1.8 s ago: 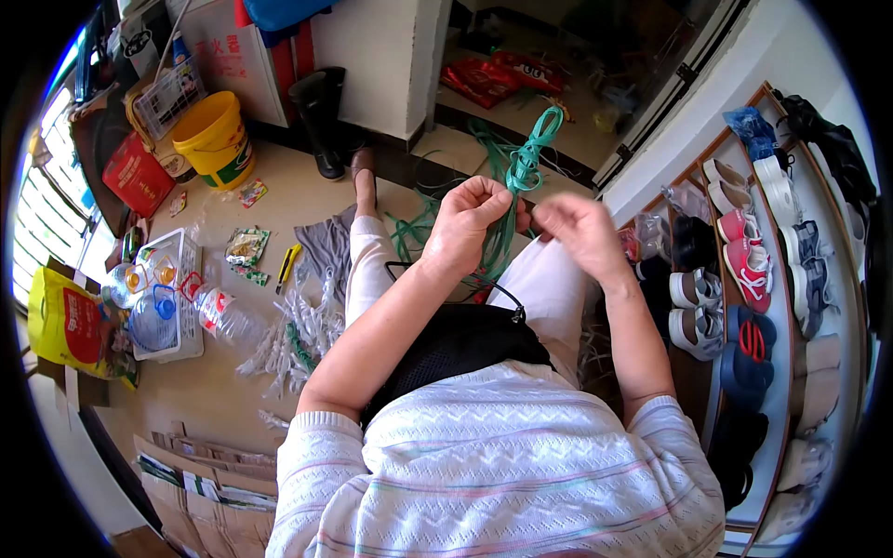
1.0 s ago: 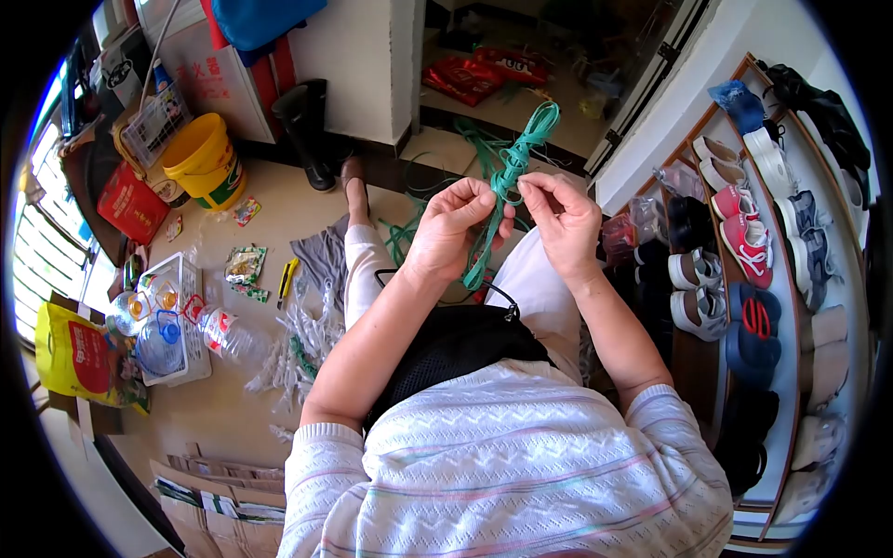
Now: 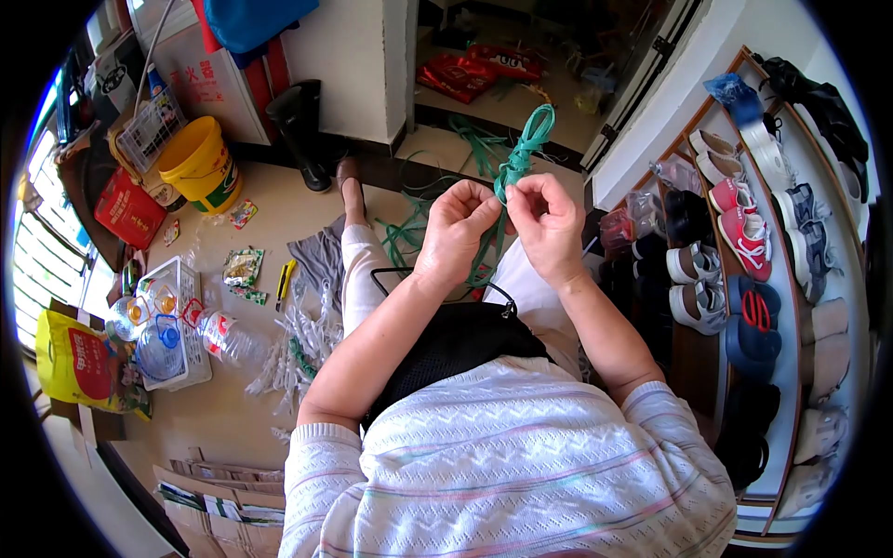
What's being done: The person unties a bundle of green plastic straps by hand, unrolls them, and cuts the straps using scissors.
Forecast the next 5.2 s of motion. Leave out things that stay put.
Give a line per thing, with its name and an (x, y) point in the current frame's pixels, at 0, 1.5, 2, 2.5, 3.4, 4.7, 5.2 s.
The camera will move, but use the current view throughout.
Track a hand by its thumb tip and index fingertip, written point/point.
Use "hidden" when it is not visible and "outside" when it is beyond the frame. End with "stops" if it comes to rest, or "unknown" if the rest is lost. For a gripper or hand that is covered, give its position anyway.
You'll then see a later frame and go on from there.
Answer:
knotted bundle of green plastic straps: (511, 173) (508, 203) (506, 215) (508, 212) (503, 207) (267, 320) (298, 351)
left hand: (495, 196)/(494, 203) (489, 207)/(490, 218) (480, 215)/(482, 224) (479, 216)/(483, 217) (482, 210)/(481, 212) (272, 347)/(263, 345) (292, 264)/(282, 251)
right hand: (511, 190)/(517, 197) (514, 208)/(515, 196) (532, 204)/(515, 197) (535, 193)/(518, 194) (532, 195)/(520, 185) (523, 211)/(513, 208) (569, 208)/(565, 206)

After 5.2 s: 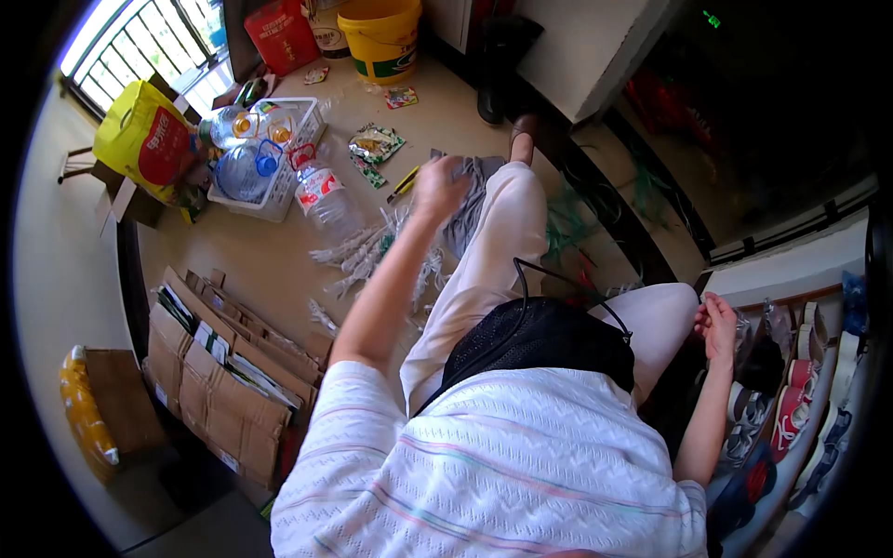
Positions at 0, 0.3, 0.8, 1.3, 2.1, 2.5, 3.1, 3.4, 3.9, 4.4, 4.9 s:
long green plastic strap: (565, 223) (565, 223) (565, 223) (577, 226) (638, 156) (624, 128) (663, 155) (670, 301) (592, 152) (583, 150) (618, 119)
left hand: (464, 179)/(459, 160) (565, 174)/(566, 164) (590, 136)/(589, 131) (608, 150)/(608, 147) (636, 141)/(637, 137) (627, 131)/(625, 129) (643, 160)/(639, 132) (672, 240)/(670, 245) (621, 107)/(628, 125) (606, 96)/(627, 109) (554, 72)/(582, 71)
right hand: (710, 298)/(707, 294) (709, 292)/(706, 290) (693, 277)/(693, 276) (566, 257)/(571, 254) (719, 130)/(719, 130) (760, 87)/(762, 91) (872, 268)/(870, 275) unknown

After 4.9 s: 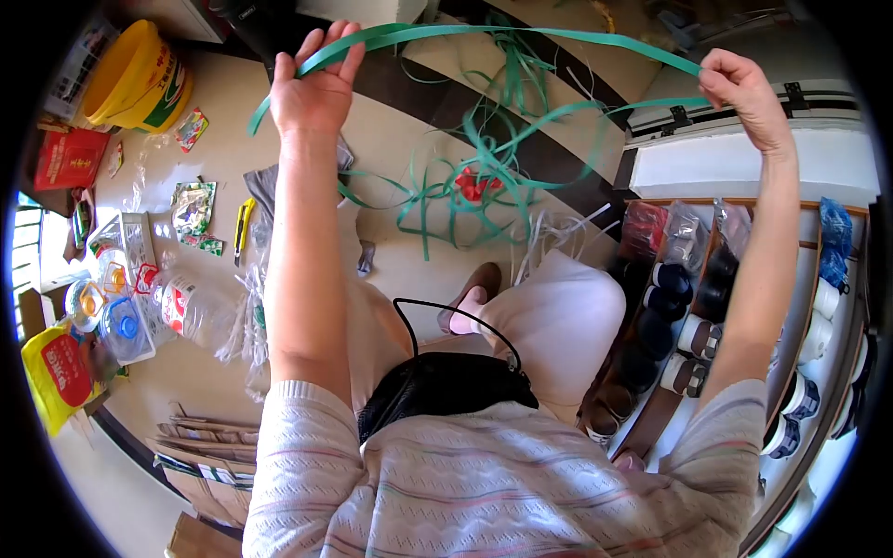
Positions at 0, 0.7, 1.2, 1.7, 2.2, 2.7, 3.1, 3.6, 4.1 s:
long green plastic strap: (446, 29) (441, 108) (470, 104) (494, 101) (503, 103) (492, 102) (489, 97) (439, 78) (445, 80)
red-handled scissors: hidden hidden hidden hidden hidden (723, 422) (729, 380) (515, 191) (510, 189)
left hand: (279, 59)/(317, 34) (356, 60)/(303, 56) (477, 114)/(474, 132) (511, 122)/(509, 133) (517, 118)/(517, 123) (508, 122)/(508, 132) (507, 124)/(511, 117) (459, 95)/(458, 90) (462, 94)/(461, 89)
right hand: (700, 74)/(705, 85) (630, 145)/(619, 155) (497, 137)/(477, 138) (524, 168)/(504, 184) (699, 329)/(690, 326) (720, 420)/(726, 416) (729, 364)/(745, 345) (507, 181)/(489, 180) (502, 183)/(489, 180)

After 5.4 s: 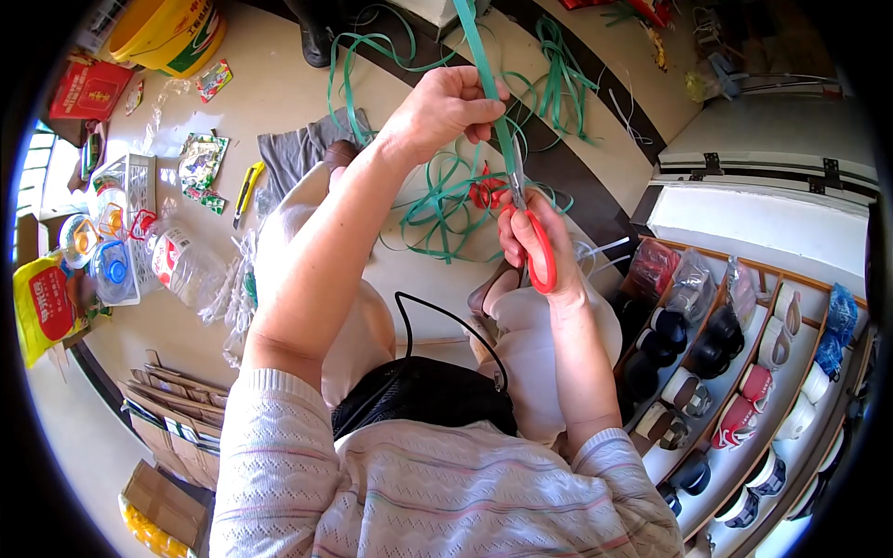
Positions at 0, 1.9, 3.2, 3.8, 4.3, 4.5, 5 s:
left hand: (505, 107)/(506, 99) (508, 114)/(496, 120) (503, 101)/(490, 114) (510, 113)/(496, 128) (509, 114)/(498, 125) (496, 96)/(489, 106) (504, 110)/(495, 122)
right hand: (514, 214)/(505, 201) (496, 217)/(499, 220) (508, 225)/(512, 217) (501, 223)/(499, 212) (498, 221)/(499, 222) stops

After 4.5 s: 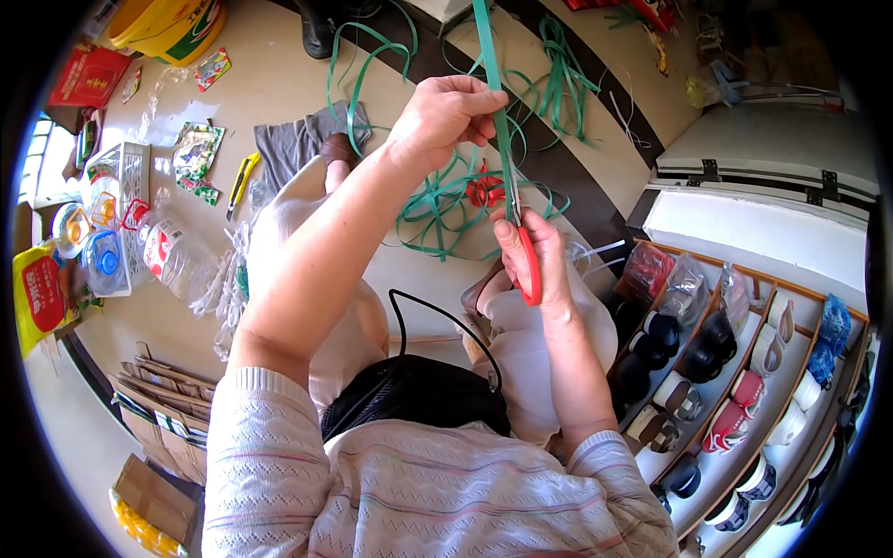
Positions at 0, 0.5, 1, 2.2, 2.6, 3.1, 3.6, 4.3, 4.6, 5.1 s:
long green plastic strap: (494, 84) (501, 95) (499, 83) (501, 93) (502, 101) (500, 98) (503, 97) (500, 102) stops
left hand: (503, 94)/(495, 104) (511, 109)/(501, 120) (505, 96)/(495, 105) (517, 106)/(497, 117) (518, 117)/(503, 127) (512, 109)/(500, 119) (509, 107)/(499, 116) (512, 114)/(498, 123) stops

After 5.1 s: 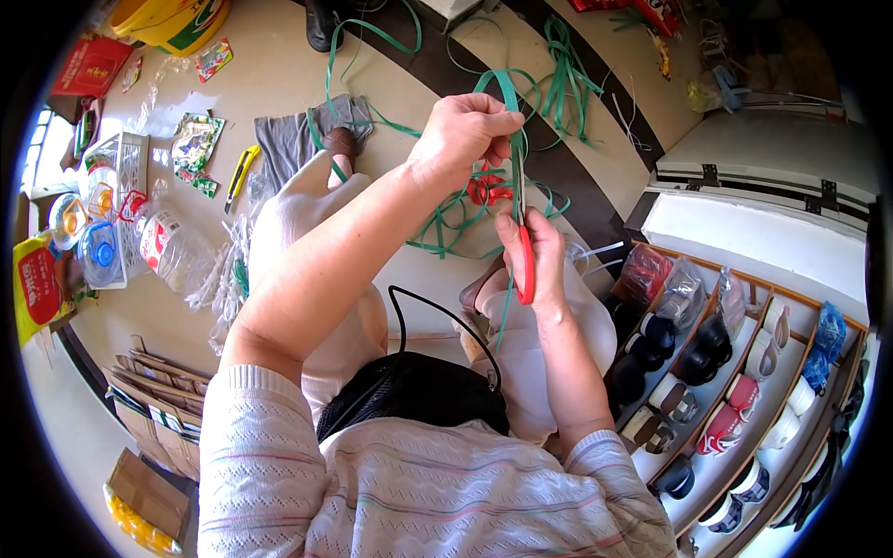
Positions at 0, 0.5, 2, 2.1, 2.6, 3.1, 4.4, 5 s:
left hand: (523, 115)/(509, 124) (517, 105)/(508, 111) (522, 116)/(511, 124) (522, 115)/(512, 123) (526, 114)/(528, 128) (526, 116)/(530, 129) (531, 126)/(534, 137) (522, 108)/(526, 119)

